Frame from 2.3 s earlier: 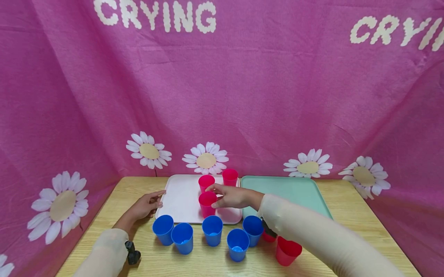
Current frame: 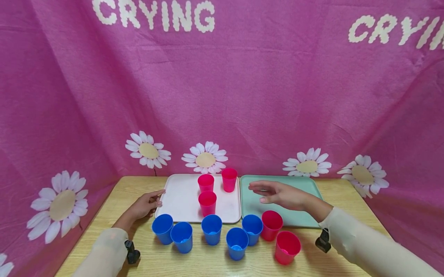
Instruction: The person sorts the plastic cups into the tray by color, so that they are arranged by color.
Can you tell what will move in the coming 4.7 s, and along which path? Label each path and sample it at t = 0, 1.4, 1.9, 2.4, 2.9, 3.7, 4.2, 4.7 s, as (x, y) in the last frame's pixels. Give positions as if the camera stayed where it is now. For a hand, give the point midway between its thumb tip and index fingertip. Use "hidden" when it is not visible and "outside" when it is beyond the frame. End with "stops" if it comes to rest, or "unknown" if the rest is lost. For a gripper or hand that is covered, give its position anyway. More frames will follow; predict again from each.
red plastic cup: (271, 225) (271, 225) (270, 224) (271, 222) (266, 210) (239, 195) (229, 195) (225, 194)
right hand: (256, 190) (272, 212) (272, 213) (272, 210) (268, 198) (241, 186) (231, 186) (227, 185)

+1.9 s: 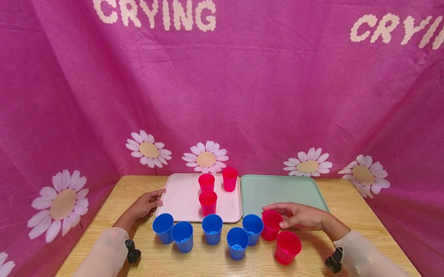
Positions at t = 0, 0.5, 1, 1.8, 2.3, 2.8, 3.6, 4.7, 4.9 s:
red plastic cup: (271, 224) (272, 222) (267, 209) (240, 195) (230, 195) stops
right hand: (272, 212) (273, 210) (269, 198) (242, 186) (232, 186) (228, 185) (232, 184) (262, 192) (268, 197)

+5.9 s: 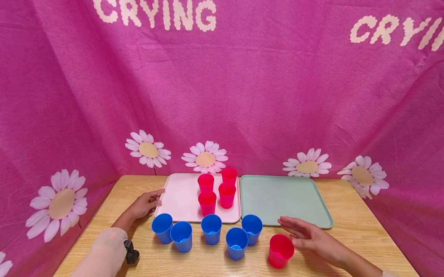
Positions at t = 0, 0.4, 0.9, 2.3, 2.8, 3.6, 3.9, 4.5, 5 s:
red plastic cup: (281, 251) (281, 251) (281, 250) (273, 210) (262, 202) (241, 203) (238, 204) (232, 206) (231, 205)
right hand: (285, 222) (282, 232) (282, 239) (275, 201) (264, 194) (243, 195) (240, 196) (235, 198) (240, 196)

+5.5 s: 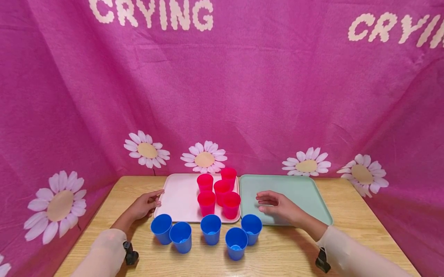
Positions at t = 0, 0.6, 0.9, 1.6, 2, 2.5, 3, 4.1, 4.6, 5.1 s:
blue plastic cup: (162, 229) (162, 229) (162, 229) (162, 229) (162, 229) (162, 229) (162, 229) (163, 229) (166, 217) (176, 202)
left hand: (168, 195) (168, 195) (168, 194) (168, 195) (166, 198) (166, 203) (165, 209) (172, 219) (174, 209) (183, 195)
right hand: (259, 199) (289, 204) (304, 206) (320, 208) stops

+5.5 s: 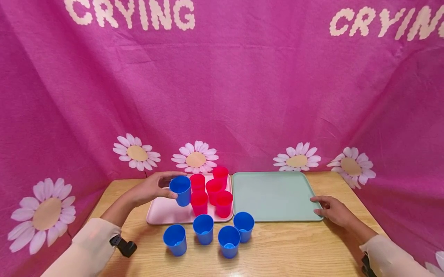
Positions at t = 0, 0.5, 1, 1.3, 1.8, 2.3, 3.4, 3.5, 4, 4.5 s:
blue plastic cup: (181, 190) (205, 179) (228, 172) (239, 172) (249, 171) (252, 174) stops
left hand: (187, 183) (211, 172) (232, 165) (243, 164) (252, 163) (254, 167) (250, 165) (249, 164) (239, 164) (222, 168)

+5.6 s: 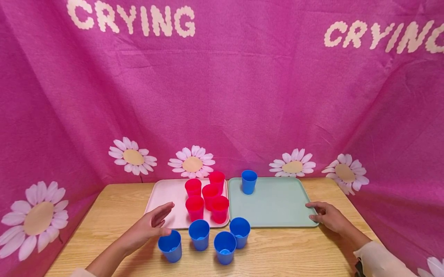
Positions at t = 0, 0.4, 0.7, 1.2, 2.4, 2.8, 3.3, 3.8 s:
blue plastic cup: (171, 245) (171, 245) (171, 245) (172, 245) (175, 212) (193, 197) (223, 188) (241, 188)
left hand: (179, 210) (177, 226) (178, 228) (178, 231) (180, 200) (197, 187) (225, 178) (242, 178)

